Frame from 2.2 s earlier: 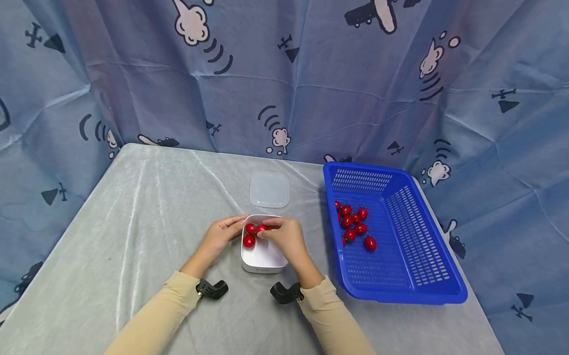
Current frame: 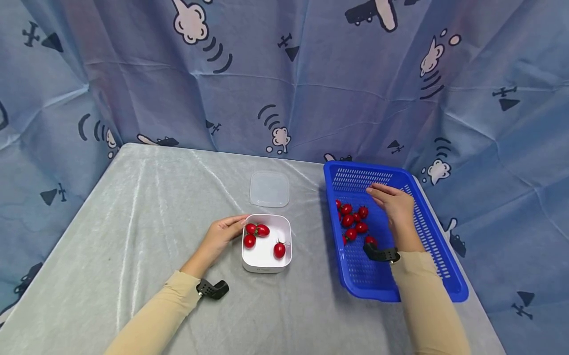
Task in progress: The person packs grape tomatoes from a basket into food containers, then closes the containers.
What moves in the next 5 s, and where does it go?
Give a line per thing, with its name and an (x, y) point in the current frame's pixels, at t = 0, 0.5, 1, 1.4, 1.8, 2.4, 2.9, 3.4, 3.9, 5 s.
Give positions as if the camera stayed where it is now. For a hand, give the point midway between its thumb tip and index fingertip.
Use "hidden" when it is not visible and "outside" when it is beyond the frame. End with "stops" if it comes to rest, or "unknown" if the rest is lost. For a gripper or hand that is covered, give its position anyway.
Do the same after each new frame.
red grape tomato: (363, 212) (363, 212) (363, 212) (363, 212) (363, 213) (365, 191) (350, 190) (323, 194) (301, 202) (264, 232)
right hand: (379, 185) (383, 194) (379, 203) (375, 206) (372, 206) (377, 184) (359, 182) (334, 186) (314, 195) (273, 227)

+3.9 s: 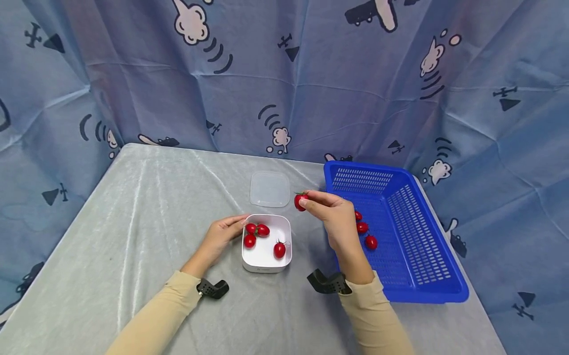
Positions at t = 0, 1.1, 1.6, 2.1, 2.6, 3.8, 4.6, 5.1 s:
red grape tomato: (301, 202) (264, 232) (265, 236) (262, 247) (259, 262) stops
right hand: (314, 195) (273, 227) (270, 232) (270, 234) (305, 202) (373, 191) (370, 201) (368, 208)

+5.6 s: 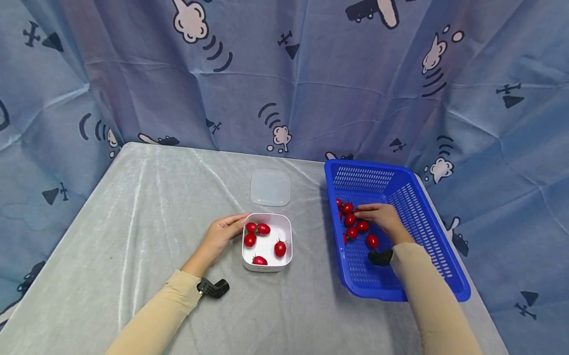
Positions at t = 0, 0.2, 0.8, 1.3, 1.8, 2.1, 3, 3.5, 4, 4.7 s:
red grape tomato: (358, 213) (361, 210) (347, 192) (324, 192) (303, 199) (290, 207) (262, 237) (261, 242) (265, 248) (265, 248)
right hand: (366, 210) (369, 206) (357, 187) (334, 188) (313, 196) (300, 203) (269, 234) (266, 241) (269, 237) (343, 190)

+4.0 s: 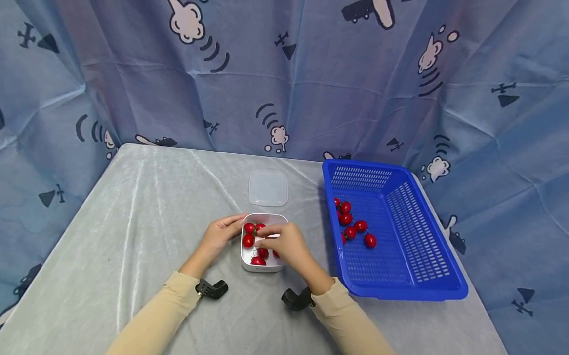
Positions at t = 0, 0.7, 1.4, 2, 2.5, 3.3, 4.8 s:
red grape tomato: (345, 207) (345, 207) (345, 207) (345, 207) (345, 207) (347, 207) (301, 197)
right hand: (268, 237) (341, 190) (365, 191) (365, 199) (361, 202) (357, 201) (313, 192)

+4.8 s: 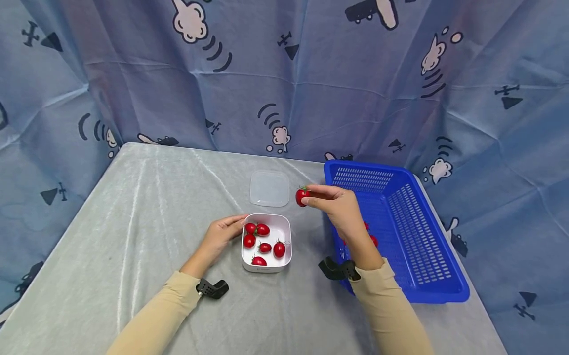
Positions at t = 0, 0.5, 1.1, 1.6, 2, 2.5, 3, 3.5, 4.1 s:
red grape tomato: (303, 197) (282, 206) (269, 228) (267, 232) (265, 236) stops
right hand: (315, 192) (293, 202) (277, 222) (273, 230) (272, 233) (284, 217) (340, 180) (358, 183) (352, 194)

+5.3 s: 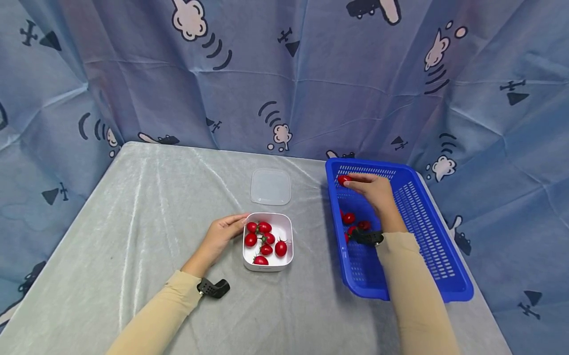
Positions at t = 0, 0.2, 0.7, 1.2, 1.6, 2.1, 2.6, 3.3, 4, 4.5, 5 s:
red grape tomato: (343, 180) (338, 177) (311, 183) (287, 193) (279, 198) (263, 222) (260, 236) (261, 242) stops
right hand: (356, 179) (350, 175) (323, 181) (299, 191) (291, 196) (275, 221) (269, 234) (292, 216) (363, 193) (377, 205) (377, 213)

